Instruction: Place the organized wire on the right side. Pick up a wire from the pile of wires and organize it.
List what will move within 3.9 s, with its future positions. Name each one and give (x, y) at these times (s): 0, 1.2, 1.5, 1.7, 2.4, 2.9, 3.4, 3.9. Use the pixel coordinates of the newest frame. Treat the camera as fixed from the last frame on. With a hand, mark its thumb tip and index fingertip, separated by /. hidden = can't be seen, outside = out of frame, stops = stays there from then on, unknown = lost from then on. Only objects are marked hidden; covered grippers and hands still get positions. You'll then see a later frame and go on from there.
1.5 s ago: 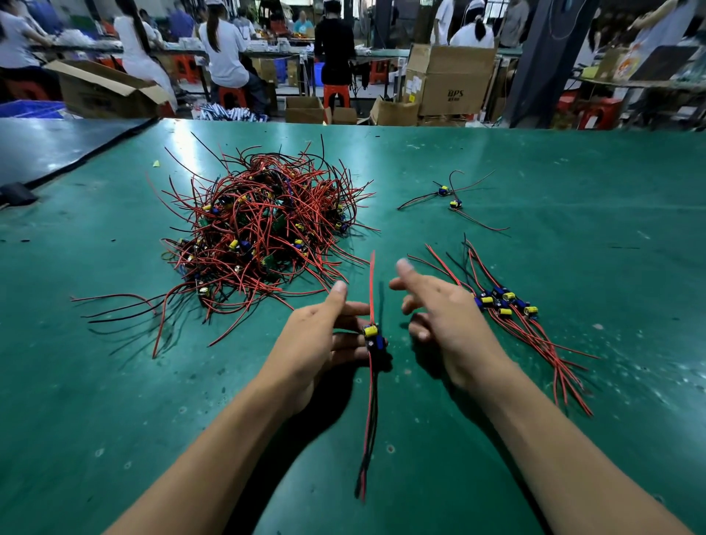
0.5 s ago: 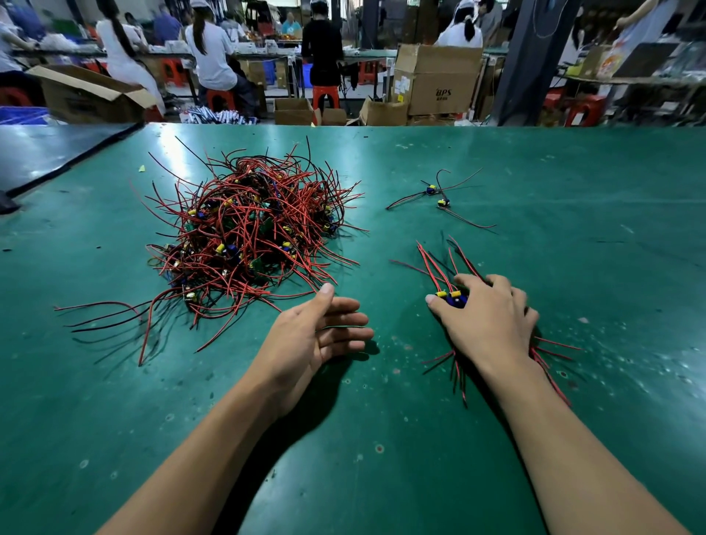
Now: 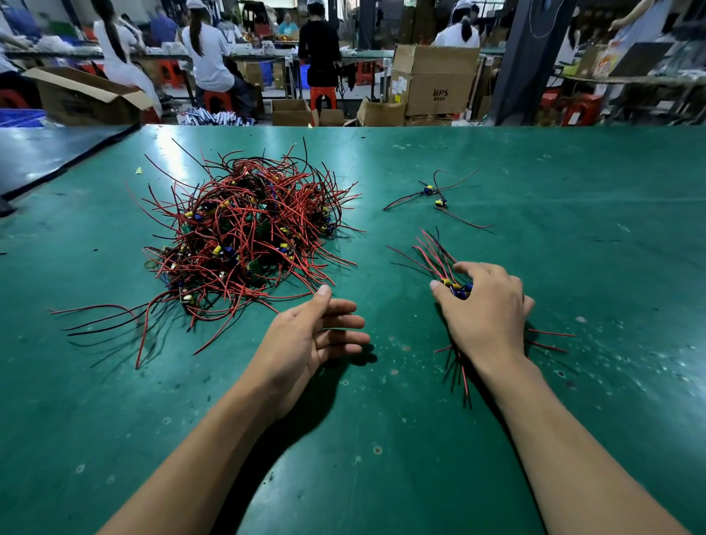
bundle of straightened wires: (459, 288) (467, 292) (496, 300) stops
red-black wire with yellow-blue module: hidden hidden hidden hidden hidden (263, 267) (351, 251) (360, 310)
left hand: (328, 286)/(352, 309) (331, 288)/(354, 310) (332, 289)/(354, 310) (331, 288)/(353, 310) (273, 292)/(278, 285) (243, 290)/(240, 288) (300, 287)/(308, 297) (353, 308)/(355, 310)
right hand: (436, 279)/(456, 265) (444, 289)/(458, 276) (394, 302)/(391, 289) (406, 299)/(406, 289) (287, 305)/(285, 293) (248, 259)/(267, 250) (346, 242)/(333, 263) (361, 300)/(342, 297)

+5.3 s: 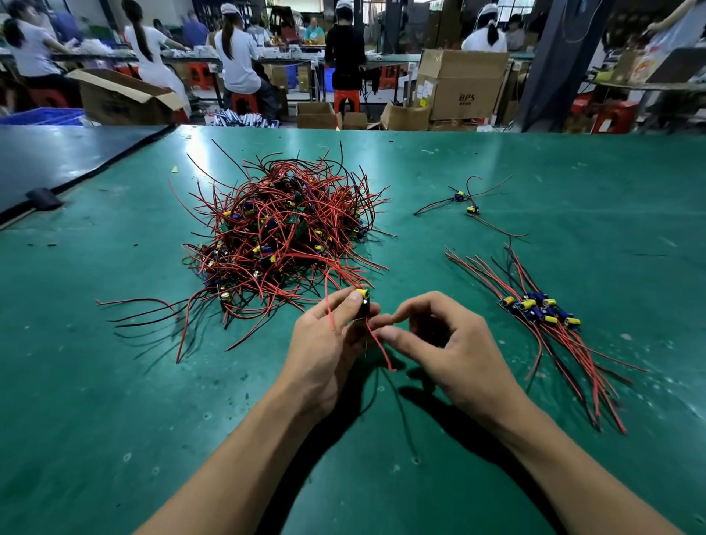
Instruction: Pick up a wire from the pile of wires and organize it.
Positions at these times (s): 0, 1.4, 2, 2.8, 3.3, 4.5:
red-black wire with yellow-blue module: (363, 301) (392, 350) (392, 357) (390, 359) (392, 360) (400, 286)
left hand: (361, 294)/(366, 291) (401, 330)/(399, 338) (406, 336)/(414, 339) (409, 331)/(408, 345) (410, 331)/(415, 343) (386, 311)/(397, 308)
right hand: (381, 335)/(394, 321) (407, 297)/(397, 315) (446, 273)/(431, 302) (447, 279)/(437, 299) (464, 271)/(459, 289) (416, 293)/(409, 317)

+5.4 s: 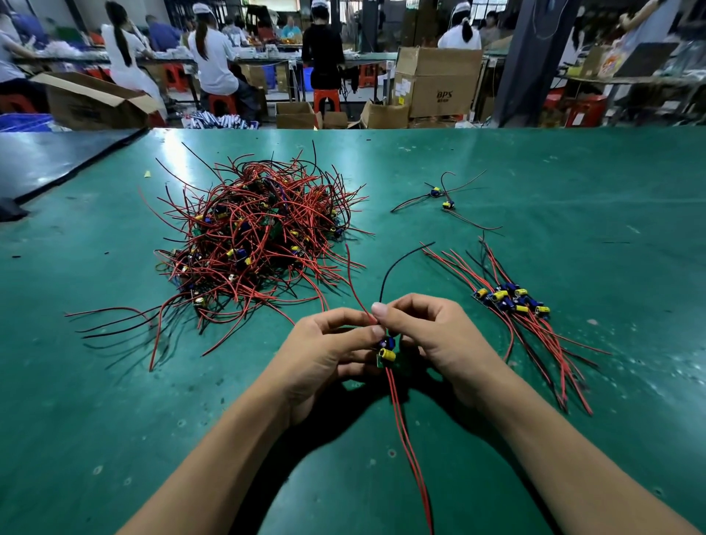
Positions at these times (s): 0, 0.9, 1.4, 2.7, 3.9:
red-black wire with yellow-blue module: (387, 351) (379, 363) (375, 367) (369, 362) (367, 372)
left hand: (386, 338)/(383, 330) (387, 347)/(396, 343) (381, 338)/(385, 349) (384, 332)/(391, 341) (392, 344)/(396, 352)
right hand: (373, 309)/(379, 324) (383, 309)/(385, 321) (369, 314)/(363, 330) (378, 299)/(380, 326) (429, 272)/(432, 296)

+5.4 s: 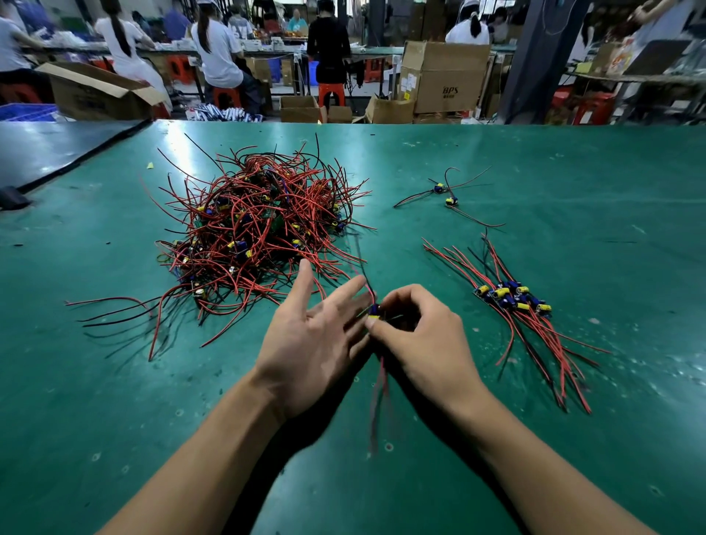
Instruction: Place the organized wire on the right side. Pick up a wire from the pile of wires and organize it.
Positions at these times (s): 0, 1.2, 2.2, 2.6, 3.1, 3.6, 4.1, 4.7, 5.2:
red-black wire with yellow-blue module: (375, 313) (472, 295) stops
red-black wire with yellow-blue module: (236, 245) (236, 245) (228, 250) (246, 245) (326, 288) (366, 318) (379, 323) (362, 343) (363, 354)
left hand: (310, 260)/(369, 281) (316, 270)/(362, 300) (264, 274)/(323, 271) (275, 265)/(341, 279) (327, 279)/(362, 296) (368, 323)/(374, 308) (376, 320)/(373, 316) (369, 323)/(377, 326) (379, 328)/(382, 341)
right hand: (368, 322)/(381, 313) (376, 320)/(376, 312) (228, 269)/(241, 243) (247, 245)/(258, 252) (337, 299)/(328, 286) (370, 292)/(370, 301) (374, 298)/(369, 305) (371, 299)/(362, 310) (374, 300)/(380, 309)

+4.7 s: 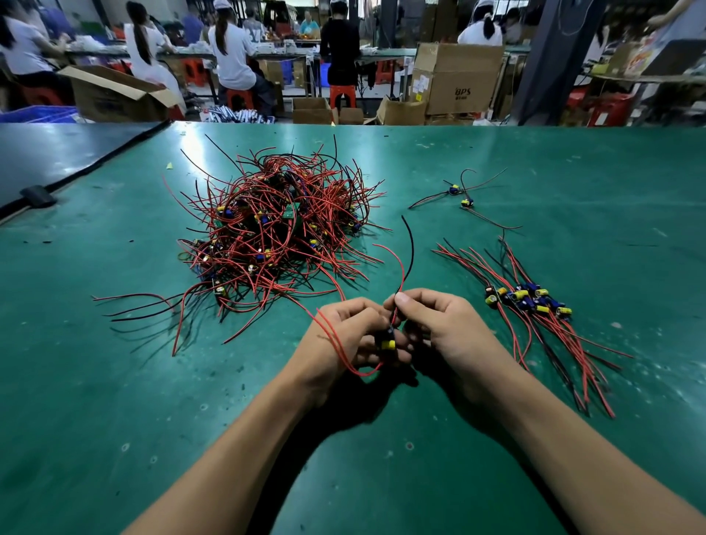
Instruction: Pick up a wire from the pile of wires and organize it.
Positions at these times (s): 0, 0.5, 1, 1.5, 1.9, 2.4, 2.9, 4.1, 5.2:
red-black wire with yellow-blue module: (386, 341) (387, 352) (390, 358) (371, 374) (372, 375) (377, 372) (362, 373) (375, 377) (344, 333)
left hand: (390, 323)/(398, 326) (400, 327)/(403, 340) (402, 325)/(409, 337) (396, 321)/(402, 336) (401, 326)/(406, 339) (399, 324)/(409, 331) (393, 317)/(402, 327) (408, 324)/(411, 334) (331, 279)/(338, 284)
right hand: (391, 298)/(383, 310) (395, 300)/(400, 309) (408, 281)/(403, 296) (391, 311)/(390, 310) (407, 284)/(411, 289) (415, 277)/(411, 285) (388, 299)/(385, 301) (428, 270)/(419, 286) (350, 358)/(346, 346)

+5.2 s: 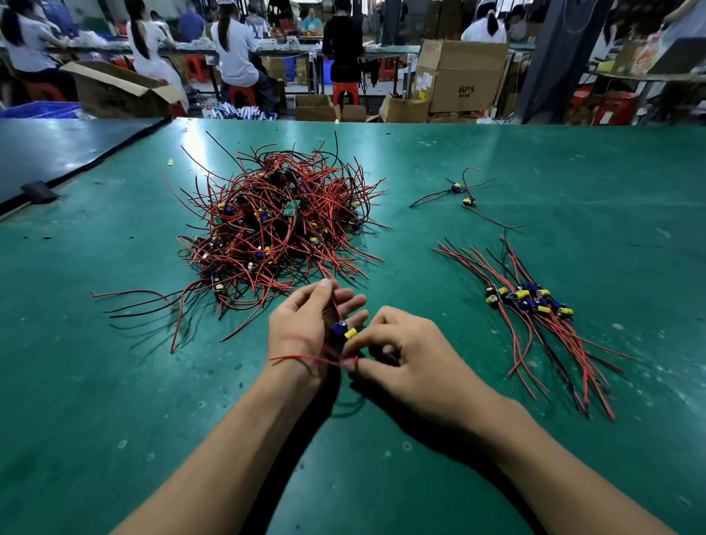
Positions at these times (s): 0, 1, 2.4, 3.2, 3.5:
red-black wire with yellow-blue module: (343, 331) (402, 334) (397, 356) (393, 359) (395, 363)
left hand: (331, 277)/(337, 282) (398, 320)/(394, 307) (409, 330)/(409, 335) (413, 334)/(412, 345) (415, 338)/(413, 349)
right hand: (349, 356)/(345, 344) (394, 292)/(392, 290) (394, 284)/(411, 317) (406, 280)/(405, 311) (437, 258)/(431, 296)

